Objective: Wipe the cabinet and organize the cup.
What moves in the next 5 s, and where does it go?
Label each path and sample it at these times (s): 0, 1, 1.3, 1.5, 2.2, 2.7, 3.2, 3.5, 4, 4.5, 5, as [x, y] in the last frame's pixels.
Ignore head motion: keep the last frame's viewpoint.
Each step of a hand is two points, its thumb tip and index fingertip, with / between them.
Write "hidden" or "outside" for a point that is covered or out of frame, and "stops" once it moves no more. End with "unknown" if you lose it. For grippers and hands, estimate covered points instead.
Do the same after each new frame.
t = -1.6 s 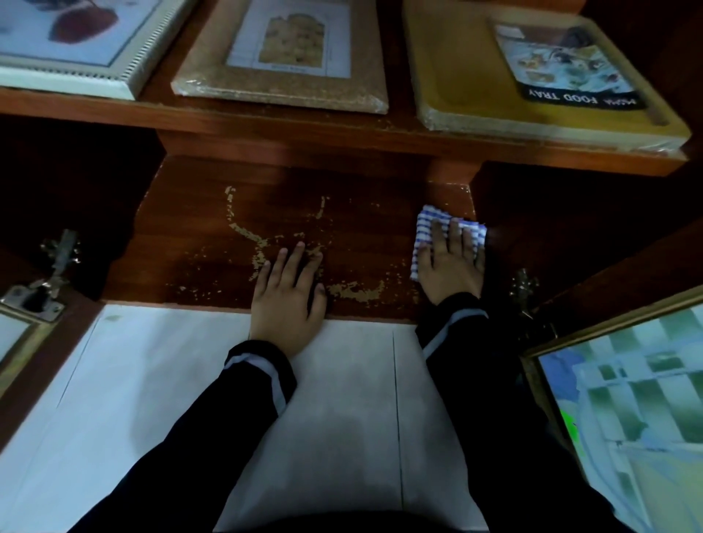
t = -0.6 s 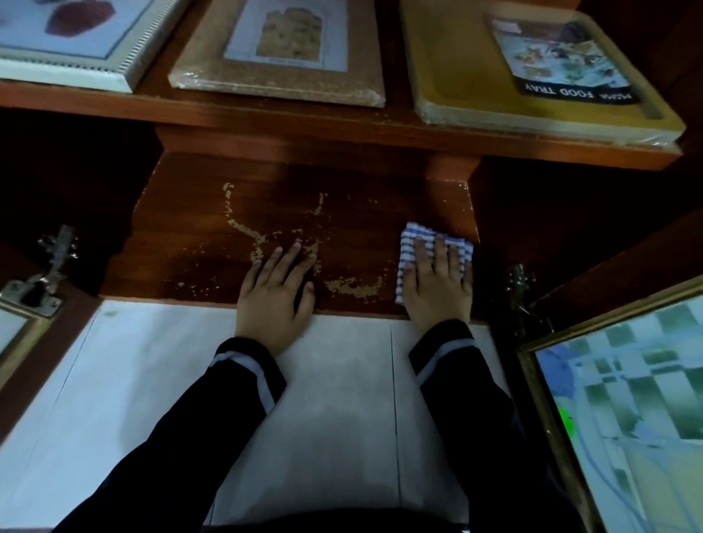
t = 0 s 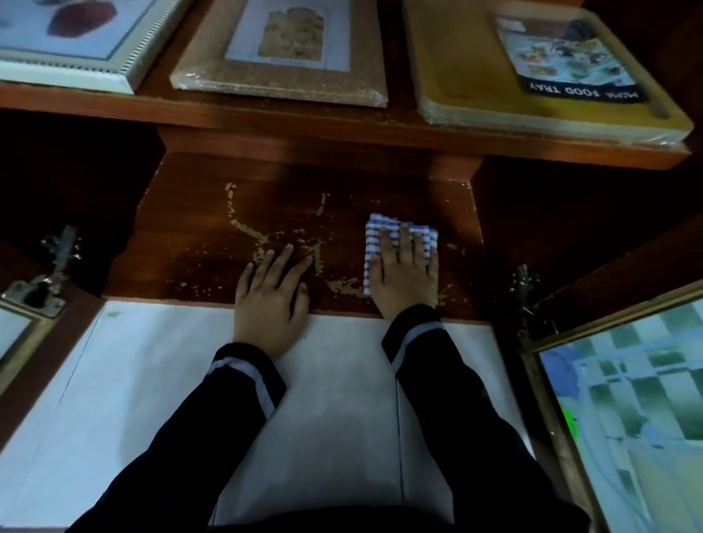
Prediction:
blue and white checkered cloth: [400, 254] [387, 246] [377, 267] [379, 247] [377, 228] [382, 204] [384, 200] [386, 202] [388, 205] [388, 231] [396, 246]
left hand: [301, 285]/[303, 260] [301, 286]/[304, 261] [300, 284]/[303, 261] [300, 285]/[303, 261] [291, 281]/[286, 254] stops
right hand: [376, 256]/[388, 226] [362, 249]/[373, 219] [356, 272]/[357, 238] [356, 249]/[365, 219] [354, 228]/[363, 202] [360, 202]/[370, 181] [362, 198]/[370, 176] [365, 200]/[371, 177] [365, 205]/[374, 182] [366, 231]/[373, 205] [372, 246]/[382, 217]

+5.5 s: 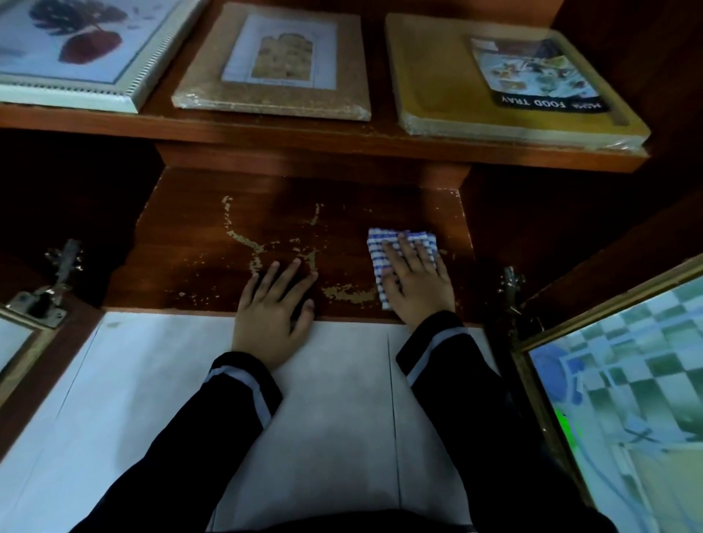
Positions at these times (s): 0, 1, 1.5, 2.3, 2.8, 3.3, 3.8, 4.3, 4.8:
blue and white checkered cloth: [405, 267] [436, 213] [401, 263] [361, 264] [333, 269] [316, 261] [303, 259] [287, 263] [283, 267]
left hand: [308, 300]/[309, 275] [308, 300]/[309, 276] [307, 299]/[310, 276] [255, 298]/[254, 270] [230, 305]/[224, 275] [224, 303]/[217, 276] [224, 304]/[217, 277] [224, 303]/[217, 277] [214, 302]/[205, 275]
right hand: [388, 268]/[389, 238] [414, 212]/[424, 192] [380, 266]/[385, 237] [341, 267]/[342, 236] [316, 274]/[311, 243] [298, 266]/[289, 237] [281, 266]/[274, 235] [264, 269]/[258, 239] [260, 273]/[256, 240]

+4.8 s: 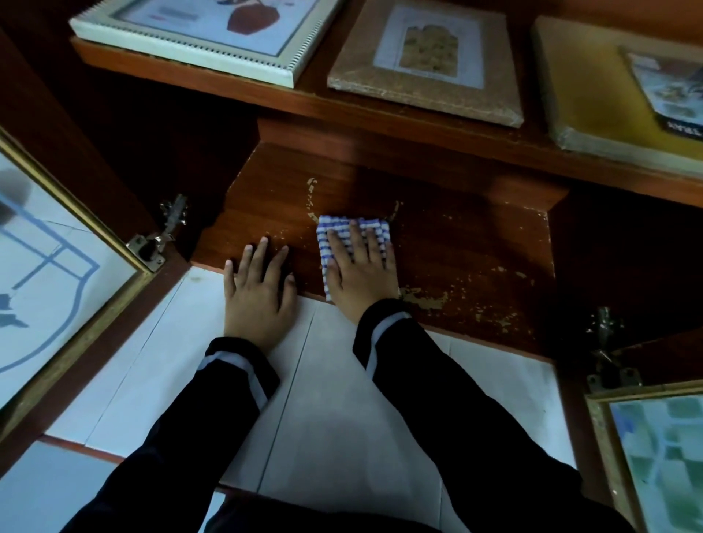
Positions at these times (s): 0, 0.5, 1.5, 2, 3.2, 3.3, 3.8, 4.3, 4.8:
blue and white checkered cloth: [356, 257] [366, 243] [377, 208] [375, 208] [352, 242] [351, 252] [326, 255] [301, 254] [259, 246]
left hand: [288, 277]/[281, 250] [292, 276]/[283, 248] [293, 273]/[286, 245] [293, 272]/[285, 244] [291, 274]/[282, 246] [291, 275]/[282, 246] [253, 288]/[237, 249] [190, 285]/[141, 240] [191, 282]/[120, 244]
right hand: [334, 259]/[335, 226] [341, 244]/[355, 215] [353, 205]/[365, 182] [351, 205]/[361, 181] [325, 242]/[330, 212] [324, 254]/[328, 222] [300, 259]/[298, 230] [274, 262]/[272, 232] [239, 255]/[225, 236]

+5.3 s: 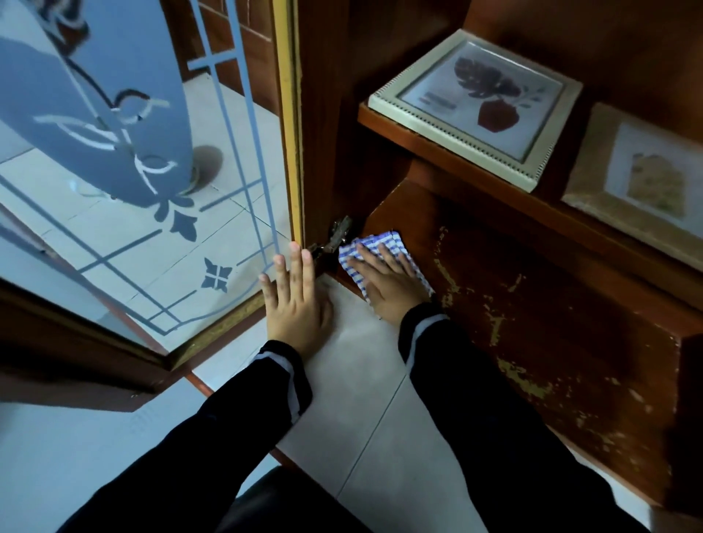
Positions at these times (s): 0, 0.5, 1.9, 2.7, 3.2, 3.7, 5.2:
blue and white checkered cloth: [383, 268] [382, 267] [405, 249] [421, 231] [423, 219] [417, 209] [398, 244]
left hand: [322, 291]/[301, 246] [332, 296]/[328, 257] [352, 305]/[352, 271] [364, 298]/[362, 265] [365, 298]/[363, 264] [363, 298]/[363, 264] [356, 302]/[361, 271]
right hand: [366, 280]/[350, 256] [368, 279]/[348, 261] [385, 253]/[379, 225] [400, 230]/[411, 210] [404, 216]/[414, 197] [402, 202]/[407, 187] [379, 246]/[373, 225]

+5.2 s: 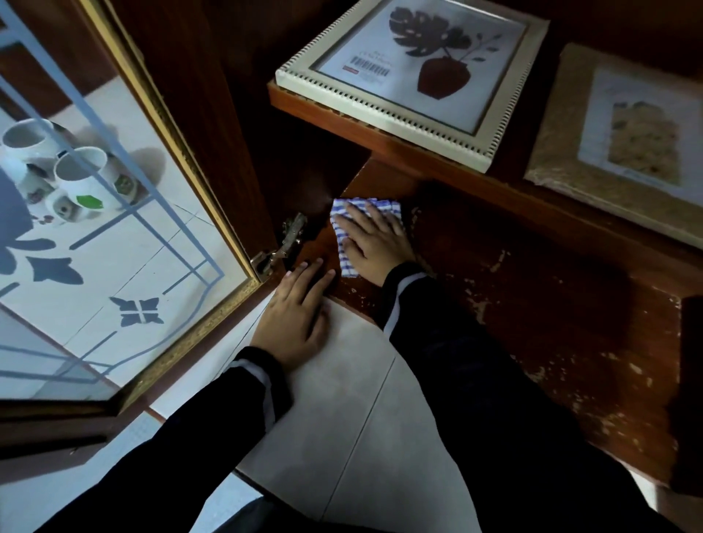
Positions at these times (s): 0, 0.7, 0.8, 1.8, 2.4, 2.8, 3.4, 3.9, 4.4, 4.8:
blue and white checkered cloth: [368, 235] [385, 286] [381, 287] [341, 269] [354, 277] [379, 289] [424, 296] [426, 281] [424, 277] [418, 269]
left hand: [326, 307]/[329, 271] [299, 327]/[304, 292] [288, 326]/[285, 280] [267, 329]/[245, 273] [273, 327]/[251, 279] [312, 327]/[311, 287] [350, 299]/[347, 262] stops
right hand: [346, 240]/[338, 216] [357, 294]/[365, 252] [349, 296]/[361, 254] [307, 280]/[325, 242] [319, 287]/[339, 250] [351, 290]/[364, 258] [400, 293]/[410, 261] [402, 278]/[408, 246] [398, 274]/[408, 243] [393, 266]/[402, 235]

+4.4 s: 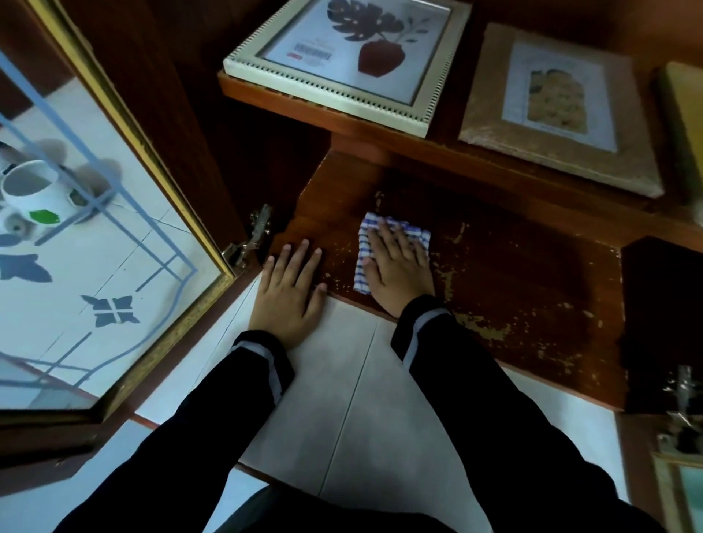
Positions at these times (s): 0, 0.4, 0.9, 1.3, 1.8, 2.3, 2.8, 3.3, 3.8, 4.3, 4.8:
blue and white checkered cloth: [392, 255] [386, 248] [390, 240] [404, 224] [404, 209] [403, 205] [398, 245] [401, 263] [418, 278] [461, 301] [476, 303]
left hand: [323, 282]/[315, 249] [323, 282]/[316, 250] [324, 282]/[315, 250] [334, 266]/[325, 239] [335, 268]/[330, 239] [333, 266]/[330, 238] [331, 266]/[328, 241] [332, 266]/[329, 238] [343, 277]/[331, 244] [397, 296]/[392, 262] [395, 296]/[392, 266]
right hand: [368, 255]/[374, 226] [362, 248]/[368, 219] [366, 241]/[368, 212] [380, 222]/[388, 197] [379, 206]/[388, 185] [378, 203]/[387, 182] [375, 247]/[379, 218] [377, 261]/[384, 230] [393, 276]/[402, 245] [438, 296]/[446, 264] [453, 301]/[460, 267]

